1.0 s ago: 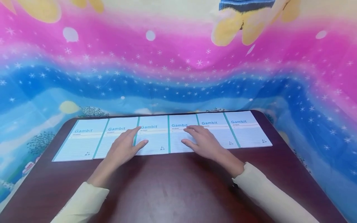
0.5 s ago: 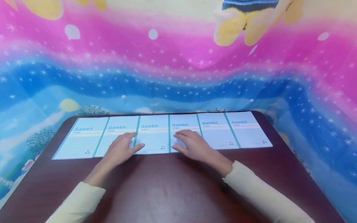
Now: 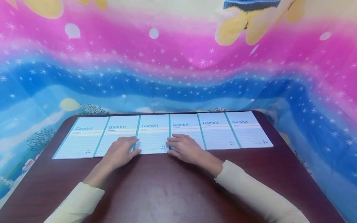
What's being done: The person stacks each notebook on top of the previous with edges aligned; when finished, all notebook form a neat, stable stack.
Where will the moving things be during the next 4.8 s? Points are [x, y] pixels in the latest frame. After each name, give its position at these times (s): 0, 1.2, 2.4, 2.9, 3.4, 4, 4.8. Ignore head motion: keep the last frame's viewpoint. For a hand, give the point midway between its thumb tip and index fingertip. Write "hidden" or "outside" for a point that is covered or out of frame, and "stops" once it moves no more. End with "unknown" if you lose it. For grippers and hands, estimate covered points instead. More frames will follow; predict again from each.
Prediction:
white and teal Gambit notebook: [154, 133] [153, 137] [152, 145] [151, 145] [151, 145] [152, 144] [153, 139]
left hand: [140, 145] [138, 155] [136, 161] [132, 156] [132, 156] [133, 155] [135, 153]
right hand: [168, 149] [167, 156] [169, 161] stops

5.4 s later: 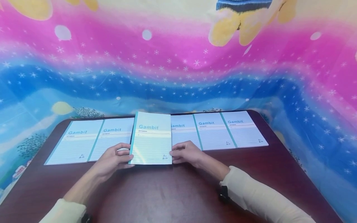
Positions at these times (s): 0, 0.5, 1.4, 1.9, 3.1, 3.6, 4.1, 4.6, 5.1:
white and teal Gambit notebook: [152, 137] [160, 134] [172, 131] [178, 131] [182, 132] stops
left hand: [134, 153] [143, 149] [156, 144] [161, 143] [167, 144] [166, 141] [162, 142] [154, 142] [145, 141]
right hand: [171, 153] [179, 149] [191, 144] [196, 141] [200, 141] [199, 140] [191, 138] [178, 136] [169, 138]

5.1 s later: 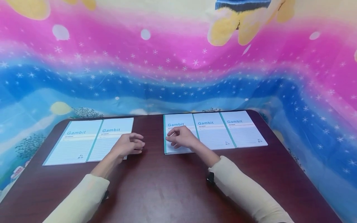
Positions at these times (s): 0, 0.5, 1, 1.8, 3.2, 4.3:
left hand: [144, 142] [129, 142] [114, 145] [96, 149] [91, 155] [94, 155]
right hand: [168, 138] [160, 139] [148, 143] [132, 151] [129, 157] [129, 154]

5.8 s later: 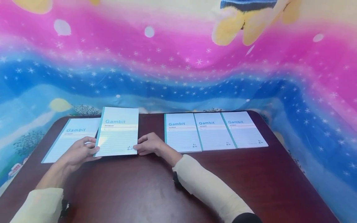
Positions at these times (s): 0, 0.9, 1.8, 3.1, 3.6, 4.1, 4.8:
white and teal Gambit notebook: [119, 131] [134, 127] [151, 126] [172, 127] [177, 127] [181, 129] [182, 131]
left hand: [100, 146] [117, 138] [134, 139] [155, 140] [160, 139] [164, 140] [166, 142]
right hand: [136, 146] [153, 137] [169, 137] [189, 139] [194, 139] [198, 140] [200, 141]

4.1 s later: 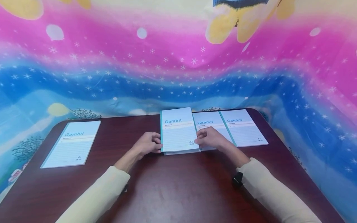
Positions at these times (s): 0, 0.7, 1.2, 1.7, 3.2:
left hand: [163, 141] [164, 143] [165, 143] [165, 143] [141, 137]
right hand: [196, 140] [198, 141] [199, 143] [199, 140] [161, 137]

